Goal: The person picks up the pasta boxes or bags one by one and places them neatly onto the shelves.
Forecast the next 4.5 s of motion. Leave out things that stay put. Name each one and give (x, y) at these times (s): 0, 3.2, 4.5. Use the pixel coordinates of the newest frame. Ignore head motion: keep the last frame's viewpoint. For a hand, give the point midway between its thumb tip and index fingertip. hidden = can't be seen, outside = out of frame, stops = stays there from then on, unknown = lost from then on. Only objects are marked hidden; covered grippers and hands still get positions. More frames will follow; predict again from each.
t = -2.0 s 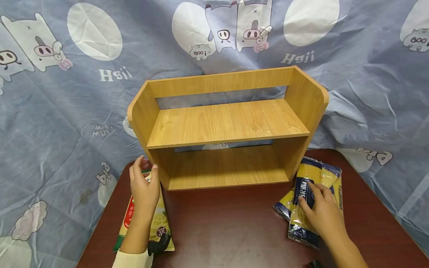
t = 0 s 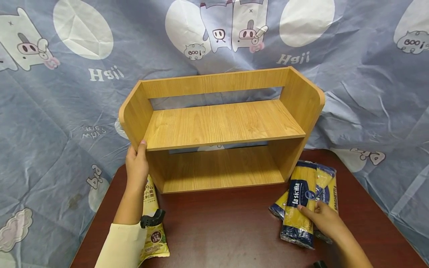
yellow and navy spaghetti bag: (301, 203) (318, 180) (316, 168)
right hand: (310, 210) (321, 191) (320, 187)

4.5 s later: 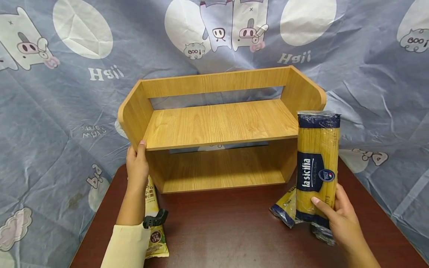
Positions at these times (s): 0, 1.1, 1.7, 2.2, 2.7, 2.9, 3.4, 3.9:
yellow and navy spaghetti bag: (317, 168) (300, 167) (299, 164) (300, 156) (300, 149) (301, 145) (299, 139) (297, 135)
right hand: (321, 188) (310, 181) (313, 175) (318, 169) (318, 160) (320, 157) (322, 146) (321, 144)

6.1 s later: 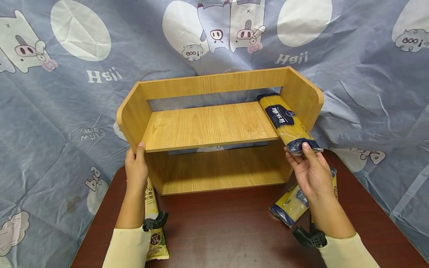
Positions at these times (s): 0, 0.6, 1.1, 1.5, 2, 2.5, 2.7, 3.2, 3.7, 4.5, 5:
yellow and blue spaghetti bag: (296, 201) (296, 201) (296, 201) (296, 201) (296, 201) (307, 195) (306, 196) (306, 195) (306, 191) (307, 184) (307, 178)
right hand: (309, 140) (309, 142) (315, 161) (320, 184) (313, 199) (308, 206) (309, 207) (309, 202) (305, 198) (312, 189) (315, 185)

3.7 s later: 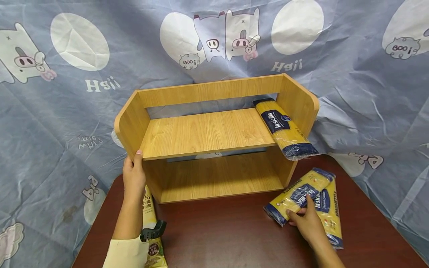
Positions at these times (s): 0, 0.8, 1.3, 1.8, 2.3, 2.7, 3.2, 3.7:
yellow and blue spaghetti bag: (301, 196) (301, 189) (302, 183) (301, 183) (300, 182) (302, 182) (305, 181) (308, 178)
right hand: (304, 203) (311, 194) (314, 190) (301, 189) (303, 189) (301, 190) (302, 189) (310, 184)

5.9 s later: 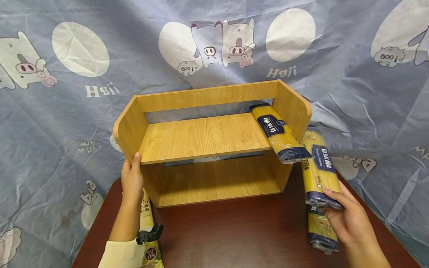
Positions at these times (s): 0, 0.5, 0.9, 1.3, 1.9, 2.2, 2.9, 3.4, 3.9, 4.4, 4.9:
yellow and blue spaghetti bag: hidden (328, 158) (336, 150) (336, 145) (327, 142) (311, 143) (281, 151) (271, 155) (263, 160) (263, 157) (260, 149)

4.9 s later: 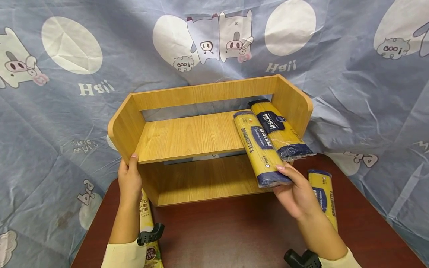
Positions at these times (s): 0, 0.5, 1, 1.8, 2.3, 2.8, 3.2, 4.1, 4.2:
yellow and blue spaghetti bag: (259, 147) (258, 144) (259, 145) (254, 133) stops
right hand: (278, 160) (279, 159) (274, 170) (267, 154) (265, 148) (268, 155) (274, 167) (301, 184) (305, 186)

